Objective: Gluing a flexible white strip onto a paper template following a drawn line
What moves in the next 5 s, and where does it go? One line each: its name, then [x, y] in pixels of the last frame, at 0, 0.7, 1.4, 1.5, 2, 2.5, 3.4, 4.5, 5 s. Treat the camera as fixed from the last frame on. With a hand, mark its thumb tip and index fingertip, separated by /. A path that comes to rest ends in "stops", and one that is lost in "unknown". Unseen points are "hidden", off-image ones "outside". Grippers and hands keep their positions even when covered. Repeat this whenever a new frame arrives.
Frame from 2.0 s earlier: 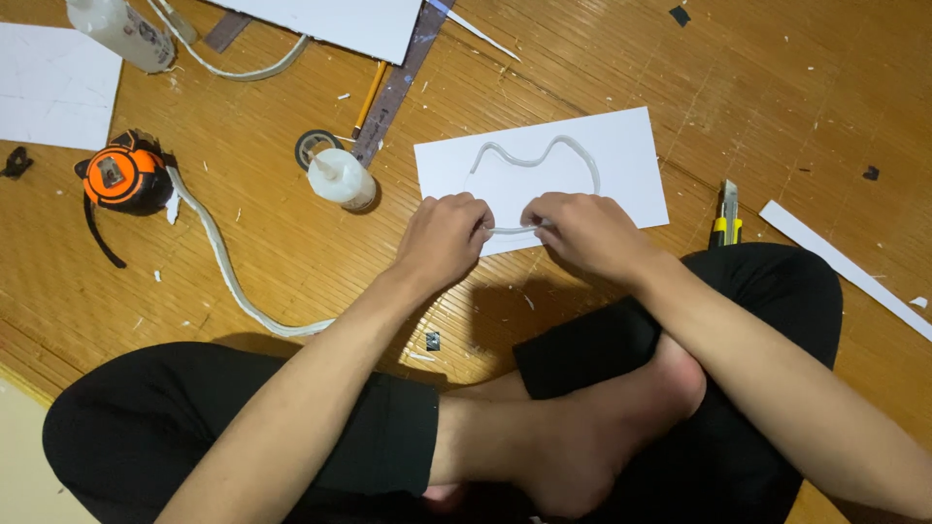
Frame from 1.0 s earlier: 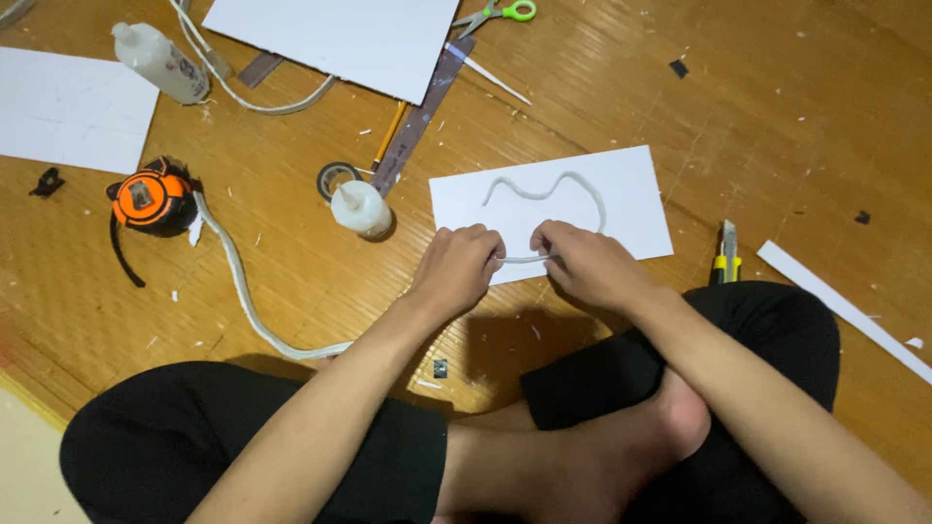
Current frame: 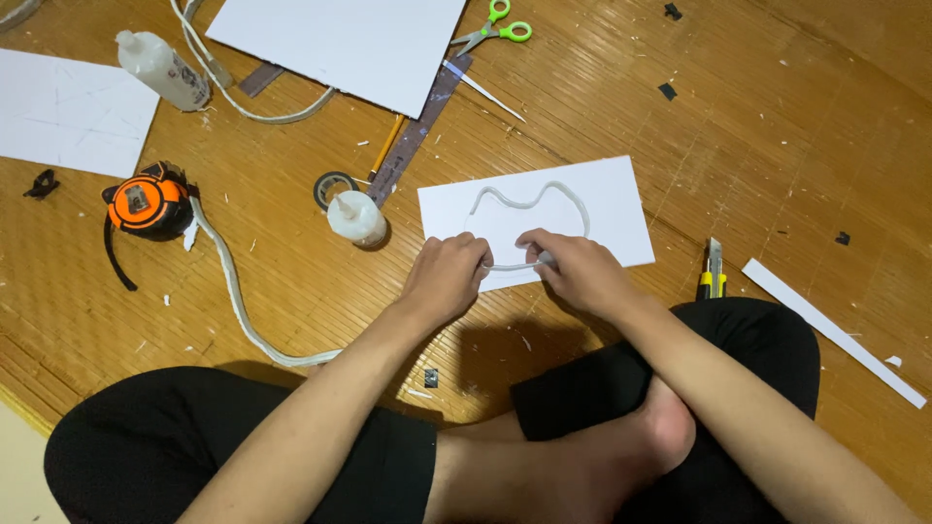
right hand: [544, 269]/[521, 243] [550, 248]/[551, 209] [575, 261]/[545, 227] [562, 267]/[532, 235] [550, 257]/[534, 213] [511, 241]/[509, 199] [496, 242]/[515, 196] [492, 243]/[504, 194] [518, 252]/[526, 210]

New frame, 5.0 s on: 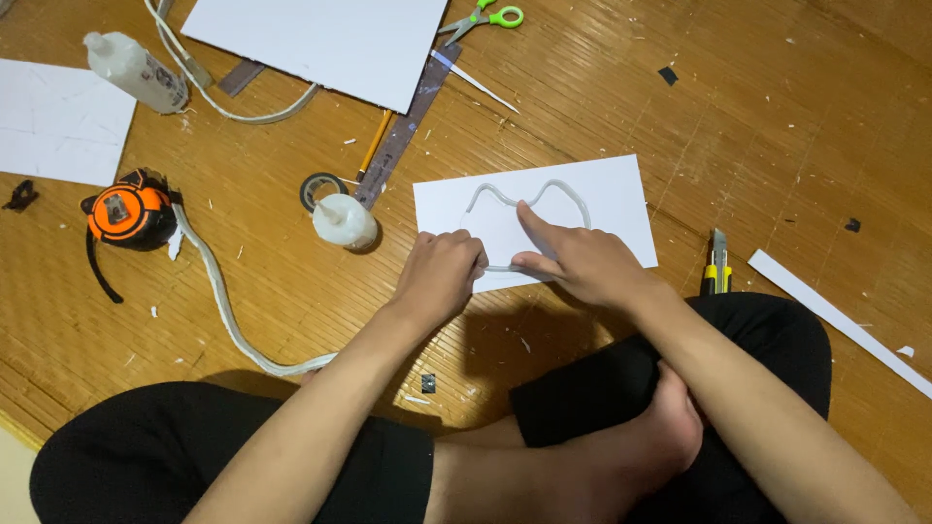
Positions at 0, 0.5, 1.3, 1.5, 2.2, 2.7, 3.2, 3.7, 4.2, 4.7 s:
long flexible white strip: [497, 268] [495, 269] [495, 270] [496, 270] [390, 328] stops
left hand: [478, 267]/[475, 272] [476, 267]/[475, 273] [475, 271]/[474, 273] [476, 271]/[476, 273] [513, 201]/[527, 200] [522, 215]/[539, 224] [538, 213]/[557, 222] [535, 216]/[562, 205] [531, 217]/[557, 192] [509, 206]/[513, 182]
right hand: [514, 253]/[522, 208] [564, 228]/[580, 180] [574, 205]/[604, 154] [566, 205]/[602, 153] [626, 199]/[541, 176] [596, 243]/[522, 191] [611, 251]/[533, 190] [617, 247]/[535, 179] [601, 253]/[540, 173] [544, 278]/[576, 166]

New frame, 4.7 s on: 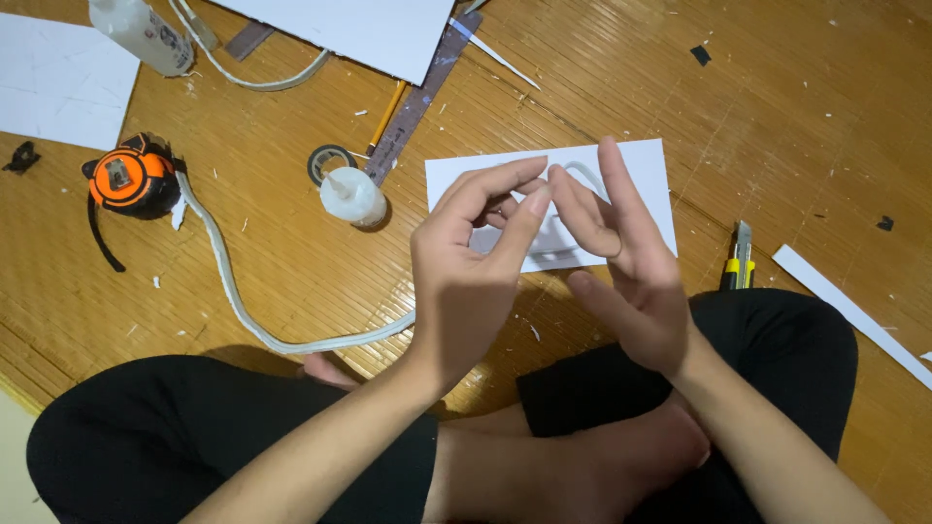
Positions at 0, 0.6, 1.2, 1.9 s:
left hand: [539, 194]/[544, 167] [527, 197]/[527, 169] [525, 194]/[523, 166] [514, 204]/[510, 176]
right hand: [570, 274]/[613, 152] [550, 272]/[601, 155] [564, 267]/[594, 154] [529, 282]/[573, 174]

